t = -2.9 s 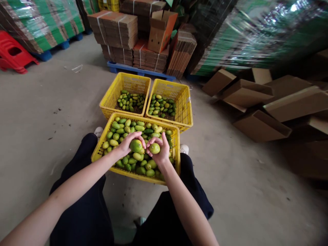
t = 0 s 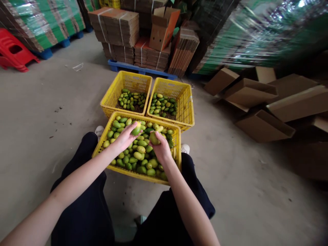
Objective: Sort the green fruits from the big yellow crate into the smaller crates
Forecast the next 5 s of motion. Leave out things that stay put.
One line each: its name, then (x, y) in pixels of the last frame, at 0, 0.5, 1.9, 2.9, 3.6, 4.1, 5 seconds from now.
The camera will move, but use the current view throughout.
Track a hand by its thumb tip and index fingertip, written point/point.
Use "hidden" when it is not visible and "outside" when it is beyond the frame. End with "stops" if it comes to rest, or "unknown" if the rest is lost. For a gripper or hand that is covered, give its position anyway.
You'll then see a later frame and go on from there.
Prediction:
green oval fruit: (136, 129) (132, 129) (147, 137) (153, 138) (152, 136) (151, 136) (155, 142)
yellow-green oval fruit: (154, 138) (157, 136) hidden (142, 133) (140, 130) (138, 129) (139, 136)
right hand: (155, 132)/(153, 133) (152, 134)/(153, 133) (142, 139)/(143, 136) (147, 140)/(151, 132) (153, 135)/(153, 137) (149, 138)/(152, 134) (161, 133)/(158, 137)

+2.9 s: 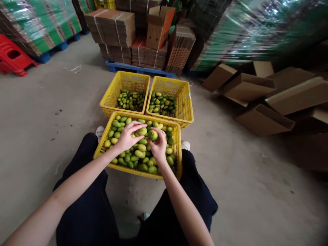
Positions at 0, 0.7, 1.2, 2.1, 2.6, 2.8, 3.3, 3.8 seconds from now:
green oval fruit: (153, 135) (152, 133) (151, 133) (155, 140) (155, 141) (154, 142) stops
yellow-green oval fruit: (142, 131) (140, 129) (138, 127) (139, 134) (138, 138) (135, 137) (130, 134) (136, 140)
left hand: (144, 136)/(147, 127) (137, 127)/(140, 127) (139, 129)/(138, 124) (143, 129)/(143, 130) (138, 130)/(145, 131) (139, 129)/(140, 131) (130, 126)/(132, 124) (135, 132)/(138, 127)
right hand: (148, 138)/(151, 130) (153, 132)/(153, 134) (149, 136)/(152, 132) (161, 130)/(158, 134) (161, 129)/(154, 135) (154, 133)/(154, 136) (159, 133)/(155, 135) (159, 133)/(157, 135)

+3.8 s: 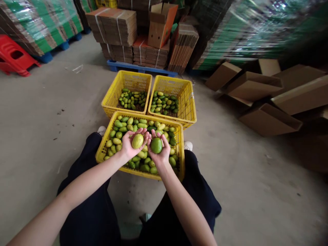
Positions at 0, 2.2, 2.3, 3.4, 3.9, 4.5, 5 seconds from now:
yellow-green oval fruit: hidden hidden hidden (148, 147) (162, 142) (171, 142) (164, 137)
pale yellowish oval fruit: hidden hidden hidden hidden hidden (142, 149) (144, 128)
left hand: (136, 133)/(139, 128) (119, 169)/(120, 161) (118, 170)/(119, 164) (148, 143)/(146, 149) (132, 156)/(133, 152) (146, 151)/(141, 146) (148, 138)/(144, 120)
right hand: (161, 134)/(159, 135) (159, 134)/(162, 129) (155, 149)/(157, 143) (138, 157)/(143, 139) (152, 146)/(155, 139) (162, 147)/(164, 136) (161, 142)/(159, 129)

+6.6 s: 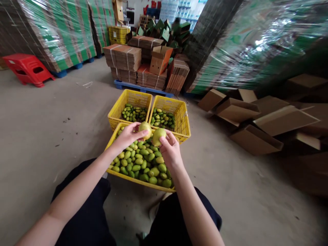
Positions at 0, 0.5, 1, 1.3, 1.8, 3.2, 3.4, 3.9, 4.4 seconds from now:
yellow-green oval fruit: (159, 137) (158, 135) (160, 134) (160, 142) (156, 143) (156, 144) (156, 145) (154, 147) (154, 152)
pale yellowish oval fruit: (145, 130) (145, 131) (143, 126) (137, 136) (136, 136) (135, 136) (137, 136) (137, 143) (136, 151)
left hand: (150, 132)/(147, 128) (148, 141)/(149, 124) (141, 128)/(142, 122) (144, 124)/(142, 129) (133, 124)/(140, 129) (132, 125)/(142, 129) (134, 128)/(143, 130) (136, 130)/(142, 137) (140, 131)/(143, 145)
right hand: (159, 137)/(158, 131) (152, 139)/(162, 132) (165, 134)/(161, 128) (161, 131)/(159, 138) (163, 129)/(153, 135) (160, 130)/(153, 136) (153, 136)/(153, 138) (152, 136)/(151, 143) (151, 139)/(148, 151)

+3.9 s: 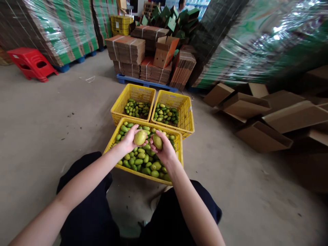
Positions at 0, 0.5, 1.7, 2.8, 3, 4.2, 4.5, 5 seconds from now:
yellow-green oval fruit: (157, 141) (156, 147) (158, 133) (156, 126) (156, 127) (164, 129) (164, 131) (168, 138)
pale yellowish oval fruit: (140, 137) (139, 145) (143, 129) (141, 125) (143, 125) (152, 124) (145, 125) (143, 128)
left hand: (139, 125)/(145, 131) (142, 126)/(146, 139) (143, 118)/(147, 114) (138, 121)/(144, 117) (139, 119)/(147, 119) (153, 128)/(150, 117) (145, 120)/(151, 119) (143, 118)/(151, 123)
right hand: (155, 130)/(154, 138) (154, 133)/(151, 146) (165, 123)/(163, 122) (159, 124)/(157, 124) (160, 122)/(157, 125) (158, 136)/(169, 128) (167, 132)/(166, 128) (172, 124)/(165, 133)

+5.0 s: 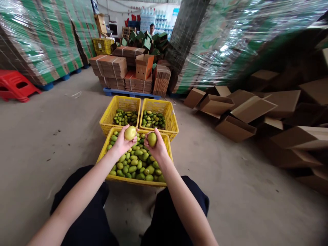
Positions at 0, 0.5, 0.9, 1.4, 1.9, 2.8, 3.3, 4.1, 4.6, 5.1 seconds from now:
yellow-green oval fruit: (152, 139) (152, 136) (151, 133) (148, 135) (146, 137) (150, 133) (146, 129) (146, 130) (144, 143) (125, 121)
pale yellowish oval fruit: (130, 133) (132, 131) (134, 130) (134, 134) (133, 136) (133, 130) (135, 128) (134, 128) (123, 131) (106, 129)
left hand: (130, 125)/(136, 129) (131, 126)/(136, 126) (132, 124)/(137, 123) (135, 126)/(138, 121) (131, 127)/(134, 128) (131, 128)/(136, 125) (142, 137)/(138, 121) (134, 128)/(136, 123) (124, 124)/(129, 125) (107, 124)/(111, 122)
right hand: (154, 126)/(150, 135) (154, 129)/(150, 127) (154, 126)/(152, 125) (151, 127)/(151, 127) (149, 128)/(149, 129) (150, 129)/(148, 130) (144, 136)/(150, 125) (148, 132)/(146, 127) (140, 136)/(140, 137) (131, 120)/(127, 124)

